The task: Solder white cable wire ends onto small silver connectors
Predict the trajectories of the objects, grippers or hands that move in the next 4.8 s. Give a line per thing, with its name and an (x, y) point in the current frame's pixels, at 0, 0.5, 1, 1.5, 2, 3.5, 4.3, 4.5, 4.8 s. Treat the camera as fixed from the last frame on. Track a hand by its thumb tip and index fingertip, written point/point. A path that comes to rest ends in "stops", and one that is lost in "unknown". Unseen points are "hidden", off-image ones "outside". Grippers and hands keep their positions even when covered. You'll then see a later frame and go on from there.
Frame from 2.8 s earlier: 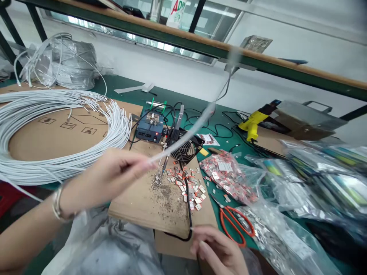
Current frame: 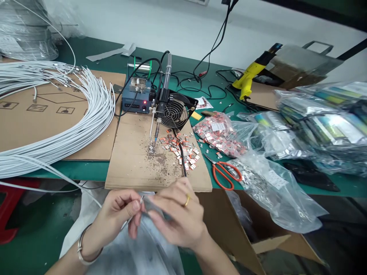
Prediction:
white cable: (96, 202) (100, 205) (98, 200) (103, 206) (101, 204) (85, 182) (123, 173) stops
small silver and orange connector: hidden hidden hidden hidden hidden (189, 160) (162, 173) (161, 174) (163, 177)
left hand: (143, 198)/(140, 213) (149, 204)/(146, 221) (149, 208)/(146, 216) (156, 208)/(148, 218) (156, 215)/(146, 221) (139, 182)/(138, 183) (151, 148)/(147, 153) stops
right hand: (149, 209)/(149, 200) (146, 208)/(150, 212) (151, 209)/(150, 197) (153, 205)/(155, 212) (153, 214)/(151, 204) (189, 162)/(193, 164) (171, 151)/(167, 150) (163, 180)/(162, 171) (159, 180)/(166, 178)

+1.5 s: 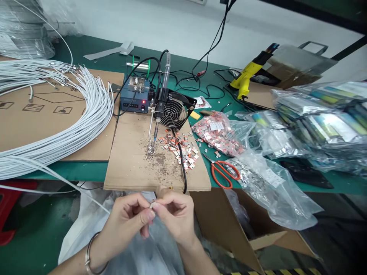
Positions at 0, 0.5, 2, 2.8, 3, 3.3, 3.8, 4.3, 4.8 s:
white cable: (102, 207) (100, 206) (84, 183) (122, 173) (123, 174) (122, 176) (122, 174) (125, 170) (127, 168)
small silver and orange connector: hidden hidden (189, 159) (161, 172) (160, 174) (162, 176) (160, 148) (156, 144) (157, 144)
left hand: (156, 208)/(148, 218) (156, 215)/(146, 221) (138, 182)/(138, 183) (150, 148)/(146, 152) (149, 148)/(146, 152) (148, 149)/(146, 152) (150, 146)/(148, 150) (152, 146)/(152, 150) (153, 146)/(152, 150)
right hand: (153, 205)/(155, 212) (153, 214)/(151, 204) (189, 161)/(192, 163) (171, 150)/(166, 150) (163, 180)/(162, 170) (159, 179)/(166, 177) (161, 149)/(157, 150) (155, 144)/(155, 146) (156, 143)/(156, 146)

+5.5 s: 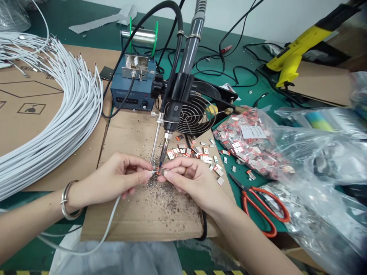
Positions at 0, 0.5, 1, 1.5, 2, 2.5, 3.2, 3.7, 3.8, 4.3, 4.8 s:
white cable: (112, 217) (111, 218) (108, 218) (109, 217) (108, 218) (108, 220) (109, 219) (108, 222) (108, 222) (109, 222) (110, 227)
small silver and orange connector: (161, 172) (160, 172) (161, 173) (162, 173) (160, 175) (161, 175) (160, 174) (161, 175) (161, 176) (161, 177) (161, 181)
left hand: (155, 174)/(151, 180) (155, 176)/(153, 178) (157, 175)/(152, 180) (155, 175)/(151, 179) (156, 175)/(151, 180) (156, 175)/(154, 181) (156, 177)/(152, 181) (156, 175)/(152, 178) (156, 177)/(152, 179) (155, 177)/(154, 180) (157, 185)/(155, 187)
right hand: (162, 173)/(160, 170) (161, 172)/(159, 168) (161, 172)/(159, 170) (163, 175)/(160, 171) (161, 176)/(159, 171) (162, 175)/(160, 171) (161, 176)/(159, 173) (160, 176)/(159, 172) (161, 177)/(159, 173) (164, 178)/(161, 174) (162, 189)/(159, 181)

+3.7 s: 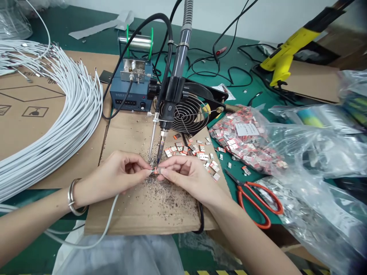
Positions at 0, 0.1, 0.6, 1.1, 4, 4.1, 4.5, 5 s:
left hand: (154, 171)/(151, 175) (154, 173)/(151, 176) (153, 173)/(153, 177) (155, 180)/(154, 183) unknown
right hand: (159, 172)/(158, 169) (159, 173)/(157, 169) (161, 174)/(159, 170) (160, 184)/(158, 177) unknown

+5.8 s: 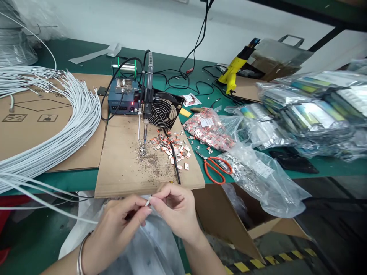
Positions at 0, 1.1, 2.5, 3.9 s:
white cable: (89, 222) (87, 221) (59, 232) (101, 184)
left hand: (146, 208)/(146, 215) (142, 207)/(139, 226) (131, 205)/(133, 211) (139, 154)/(138, 158)
right hand: (149, 198)/(153, 204) (143, 205)/(148, 211) (172, 184)/(172, 184) (179, 163)/(174, 159)

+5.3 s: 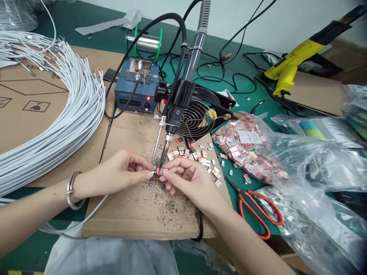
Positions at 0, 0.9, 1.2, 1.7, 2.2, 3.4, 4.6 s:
white cable: (99, 206) (98, 206) (99, 205) (99, 206) (98, 207) (99, 208) (93, 211)

